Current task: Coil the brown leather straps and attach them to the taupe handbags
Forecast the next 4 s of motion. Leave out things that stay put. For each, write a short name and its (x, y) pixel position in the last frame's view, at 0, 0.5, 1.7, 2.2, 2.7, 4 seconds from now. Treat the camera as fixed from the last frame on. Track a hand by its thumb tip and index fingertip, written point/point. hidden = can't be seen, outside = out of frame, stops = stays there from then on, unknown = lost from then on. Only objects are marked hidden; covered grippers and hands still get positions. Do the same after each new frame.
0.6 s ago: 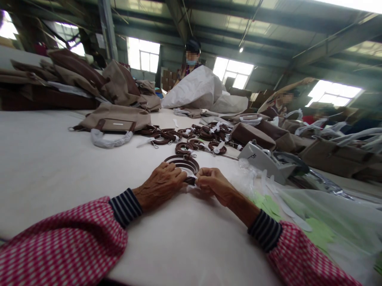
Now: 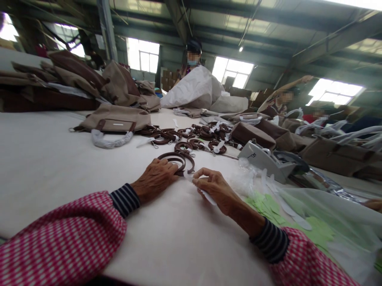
brown leather strap with metal clasps: (178, 164) (179, 169) (174, 174) (176, 173) (178, 172) (183, 167)
left hand: (179, 178)/(175, 175) (178, 174)/(175, 176) (171, 168)/(169, 173) (171, 163)/(177, 168) unknown
right hand: (193, 179)/(196, 178) (220, 161)/(219, 159) (188, 180)/(183, 177) (179, 170)/(178, 164) (182, 157)/(188, 166) (199, 173)/(197, 172)

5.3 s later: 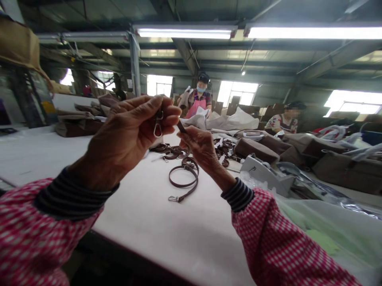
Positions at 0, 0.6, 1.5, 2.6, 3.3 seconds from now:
brown leather strap with metal clasps: (184, 163) (187, 170) (165, 156) (193, 165) (129, 117)
left hand: (163, 98)/(172, 104) (168, 161)/(161, 171) (135, 84)/(149, 81) (71, 139)/(66, 144) (87, 86)/(93, 107)
right hand: (177, 131)/(177, 137) (191, 158)/(196, 162) (167, 156)/(157, 159) (207, 177)/(205, 177) (144, 137)/(143, 136)

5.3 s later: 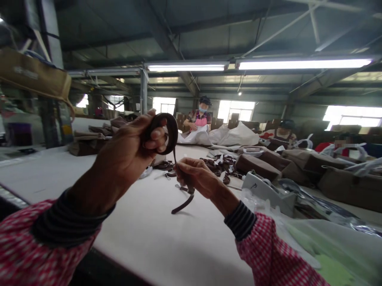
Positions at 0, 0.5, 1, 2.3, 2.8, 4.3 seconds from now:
brown leather strap with metal clasps: (170, 143) (167, 166) (157, 145) (173, 172) (174, 165) (178, 193)
left hand: (155, 116)/(158, 124) (148, 173)/(132, 182) (123, 132)/(134, 130) (154, 157)/(149, 163) (149, 163)/(147, 169) (171, 182)/(176, 188)
right hand: (179, 162)/(178, 171) (194, 165)/(193, 164) (182, 183)/(178, 177) (179, 213)/(172, 202) (184, 207)/(176, 196) (168, 175)/(164, 177)

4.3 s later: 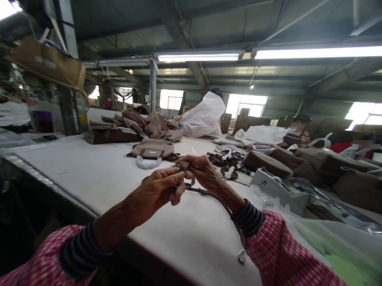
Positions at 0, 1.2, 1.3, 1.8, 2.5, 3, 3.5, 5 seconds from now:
brown leather strap with metal clasps: (191, 183) (180, 179) (177, 174) (177, 174) (186, 160) (186, 163) (199, 186) (195, 169)
left hand: (186, 172)/(190, 178) (177, 180)/(173, 192) (174, 162)/(174, 174) (184, 140)/(189, 140) (172, 150)/(169, 169) (191, 132)/(189, 135) (188, 192)/(182, 200) (190, 158)/(180, 166)
right hand: (181, 165)/(176, 167) (183, 179)/(184, 184) (182, 171)/(180, 180) (173, 189)/(170, 202) (196, 163)/(193, 169) (188, 181)/(183, 191) (213, 176)/(212, 176) (196, 187)/(190, 202)

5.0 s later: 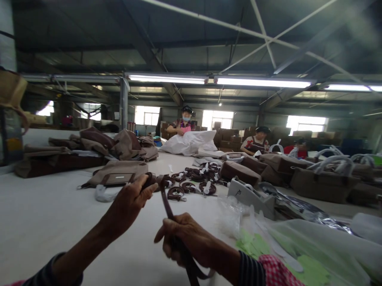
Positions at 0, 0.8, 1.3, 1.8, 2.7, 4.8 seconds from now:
brown leather strap with metal clasps: (164, 195) (149, 187) (135, 165) (148, 185) (150, 221) (168, 221)
left hand: (157, 183)/(147, 194) (133, 204)/(143, 214) (94, 139)/(111, 136) (156, 175)/(154, 179) (144, 213)/(148, 242) (169, 241)/(171, 233)
right hand: (165, 217)/(159, 238) (180, 167)/(180, 173) (161, 209)/(163, 202) (165, 211)/(157, 233) (166, 205)/(172, 221) unknown

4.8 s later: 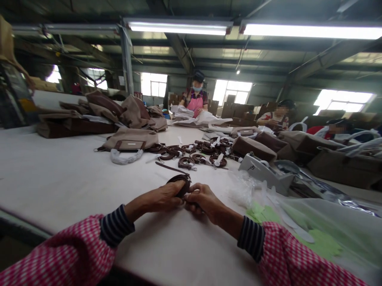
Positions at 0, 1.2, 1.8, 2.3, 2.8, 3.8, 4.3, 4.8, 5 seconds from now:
brown leather strap with metal clasps: (181, 186) (191, 192) (189, 195) (181, 196) (179, 197) (173, 188) (177, 192) (183, 197) (184, 198)

